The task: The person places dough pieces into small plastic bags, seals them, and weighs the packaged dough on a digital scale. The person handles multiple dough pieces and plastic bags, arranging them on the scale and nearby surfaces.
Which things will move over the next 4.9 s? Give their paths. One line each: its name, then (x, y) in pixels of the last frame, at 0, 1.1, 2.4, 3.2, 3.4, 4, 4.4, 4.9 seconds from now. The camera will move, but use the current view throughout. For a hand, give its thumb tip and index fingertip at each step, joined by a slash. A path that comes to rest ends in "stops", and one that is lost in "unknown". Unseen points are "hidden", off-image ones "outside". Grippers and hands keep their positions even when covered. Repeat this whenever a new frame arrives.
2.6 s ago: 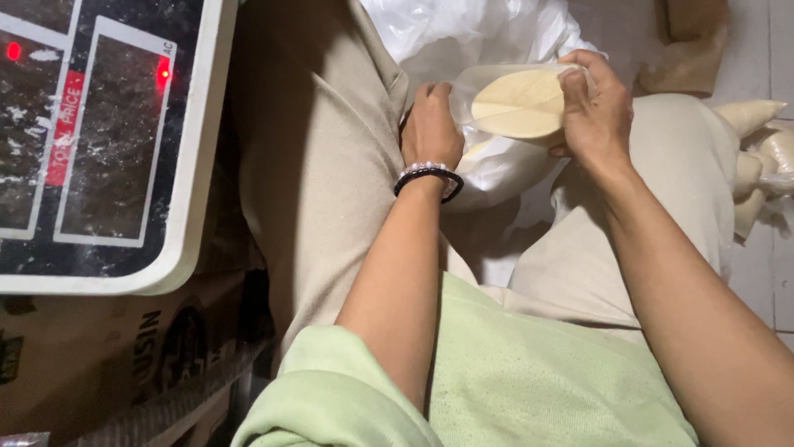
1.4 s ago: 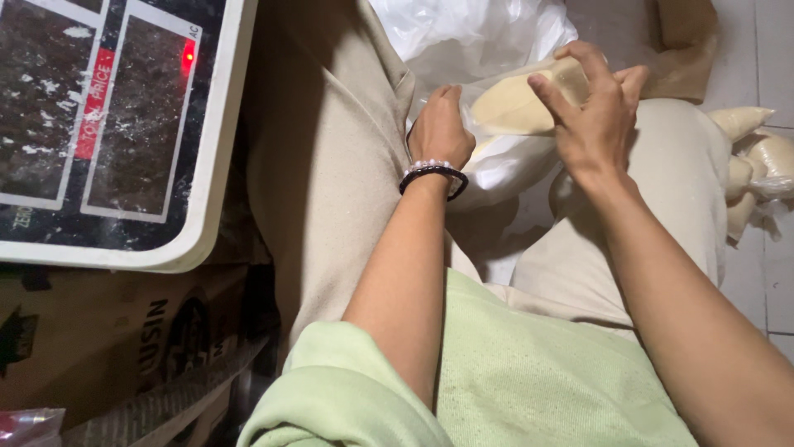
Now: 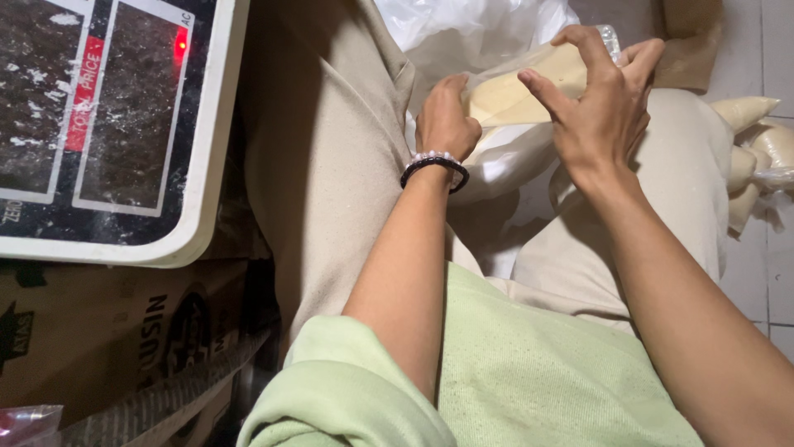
clear plastic scoop cup: (536, 84) (537, 79) (539, 76) (538, 68) (535, 65) (531, 67) (530, 65) (535, 59)
right hand: (521, 77)/(562, 45) (516, 85)/(559, 42) (518, 92)/(559, 40) (510, 87)/(552, 37) (506, 93)/(548, 42) (506, 105)/(541, 53) (503, 108)/(536, 53) (513, 101)/(550, 39)

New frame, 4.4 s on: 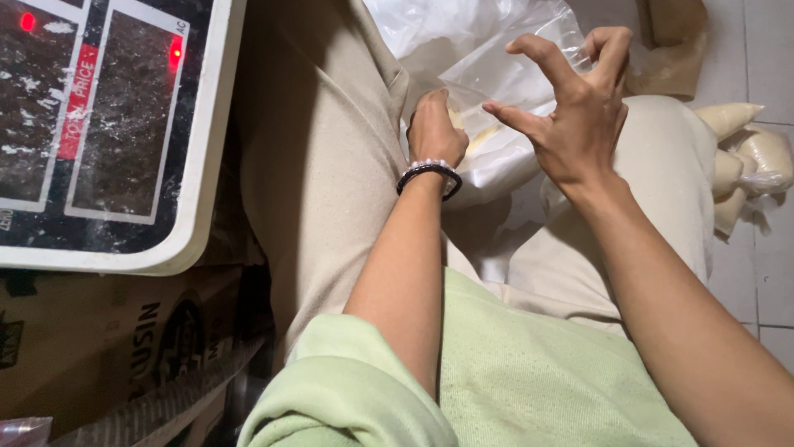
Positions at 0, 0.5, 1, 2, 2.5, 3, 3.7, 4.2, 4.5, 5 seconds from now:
clear plastic scoop cup: (517, 71) (522, 64) (530, 79) (492, 98) stops
left hand: (450, 128)/(442, 90) (446, 125)/(441, 87) (445, 123)/(435, 86) (445, 118)/(447, 101) (435, 120)/(435, 115) (444, 116)/(447, 84) (441, 123)/(442, 97) (448, 118)/(443, 82) (450, 117)/(447, 77) (452, 120)/(453, 77)
right hand: (492, 113)/(523, 59) (501, 106)/(536, 46) (503, 105)/(515, 72) (493, 108)/(503, 117) (486, 109)/(491, 126) (498, 122)/(509, 134) (501, 115)/(494, 124) (482, 115)/(495, 111) (465, 141)/(463, 121) (476, 128)/(475, 109)

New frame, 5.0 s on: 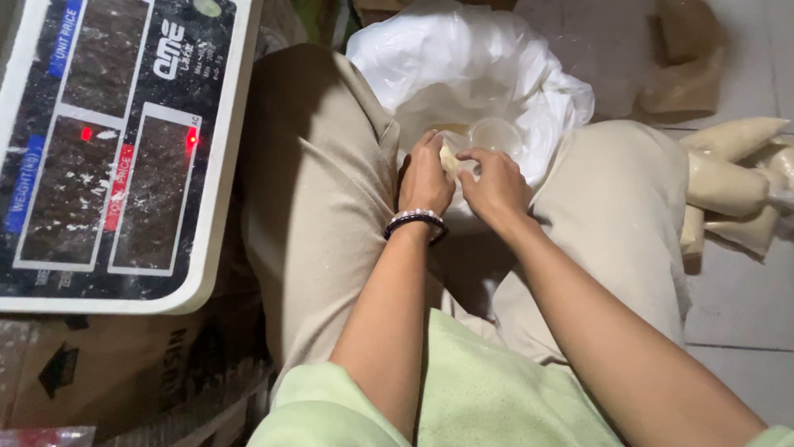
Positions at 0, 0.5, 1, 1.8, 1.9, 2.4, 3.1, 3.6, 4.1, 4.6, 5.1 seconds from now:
clear plastic scoop cup: (494, 137) (494, 137) (494, 137) (494, 137) (493, 135) (504, 129) (502, 125) (499, 119) (495, 118) (507, 135) (483, 137)
small clear plastic bag with pale yellow filling: (452, 155) (458, 159) (457, 165) (447, 161) (441, 160) (443, 152) (434, 145) (437, 142) (429, 138) (440, 144) (437, 144)
left hand: (441, 169)/(440, 133) (443, 172)/(445, 136) (438, 175)/(442, 143) (433, 177)/(426, 142) (429, 172)/(422, 137) (425, 160)/(419, 124) (417, 149)/(408, 110) (425, 160)/(406, 122) (416, 156)/(404, 118) (428, 162)/(423, 130) (427, 172)/(423, 135)
right hand: (463, 176)/(463, 159) (471, 180)/(468, 159) (475, 181)/(469, 150) (486, 162)/(490, 145) (484, 174)/(492, 133) (483, 171)/(478, 135) (480, 179)/(485, 112) (472, 149)/(473, 103) (467, 146)/(472, 110) (454, 155)/(490, 115) (451, 144)/(465, 116)

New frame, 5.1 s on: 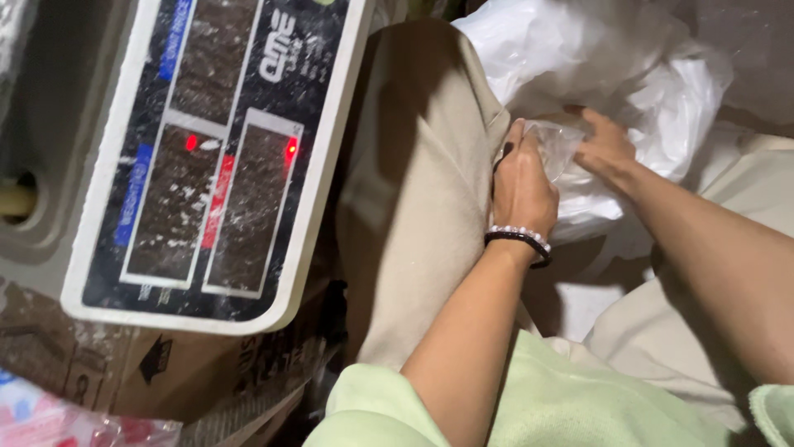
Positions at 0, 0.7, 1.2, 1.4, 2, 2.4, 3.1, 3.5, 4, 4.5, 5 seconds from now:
clear plastic scoop cup: (581, 128) (566, 131) (572, 127) (586, 127) (640, 117) (639, 131) (629, 159) (623, 156) (633, 151) stops
small clear plastic bag with pale yellow filling: (551, 148) (542, 146) (534, 145) (531, 143) (548, 148) (552, 154) stops
left hand: (534, 179)/(534, 136) (525, 158)/(517, 117) (528, 144)/(519, 111) (528, 149)/(513, 115) (527, 166)/(543, 146) (538, 166)/(546, 126) (538, 172)/(546, 129) (536, 169)/(543, 127) (540, 169)/(551, 126) stops
right hand: (552, 140)/(570, 107) (588, 118)/(568, 124) (614, 118)/(606, 105) (632, 119)/(612, 101) (716, 110)/(689, 80) (709, 111)/(684, 85) (647, 147)/(660, 121) (620, 143)/(654, 120) (611, 140)/(650, 120) (607, 147)/(647, 120) (603, 148)/(643, 120)

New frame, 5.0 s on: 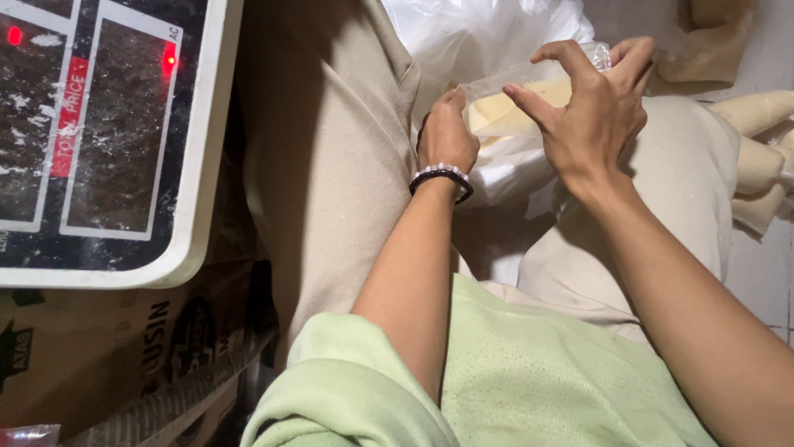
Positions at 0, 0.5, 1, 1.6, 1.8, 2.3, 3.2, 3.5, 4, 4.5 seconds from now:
right hand: (510, 93)/(543, 64) (501, 96)/(540, 66) (500, 96)/(533, 64) (500, 100)/(532, 65) (498, 101)/(530, 63) (499, 105)/(527, 60) (507, 107)/(533, 66) (502, 109)/(524, 64) (504, 115)/(521, 73) (502, 125)/(508, 77)

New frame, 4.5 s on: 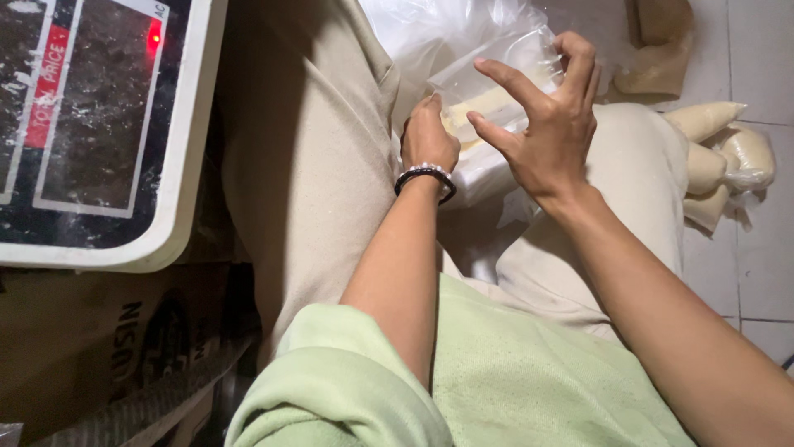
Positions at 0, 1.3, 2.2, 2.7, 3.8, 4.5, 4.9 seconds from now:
clear plastic scoop cup: (499, 87) (521, 80) (536, 85) (505, 79) (481, 87) (488, 99) (483, 103)
small clear plastic bag with pale yellow filling: (448, 119) (446, 123) (442, 104) (441, 110) (441, 95) (446, 99) (448, 99)
left hand: (440, 128)/(437, 93) (437, 137)/(439, 113) (427, 116)/(420, 94) (422, 105)/(410, 82) (429, 106)/(418, 84) (436, 115)/(421, 84) (434, 117)/(424, 84)
right hand: (480, 123)/(484, 76) (505, 99)/(541, 51) (498, 111)/(522, 69) (475, 116)/(480, 72) (469, 134)/(448, 81) (477, 135)/(469, 95) (475, 129)/(470, 85)

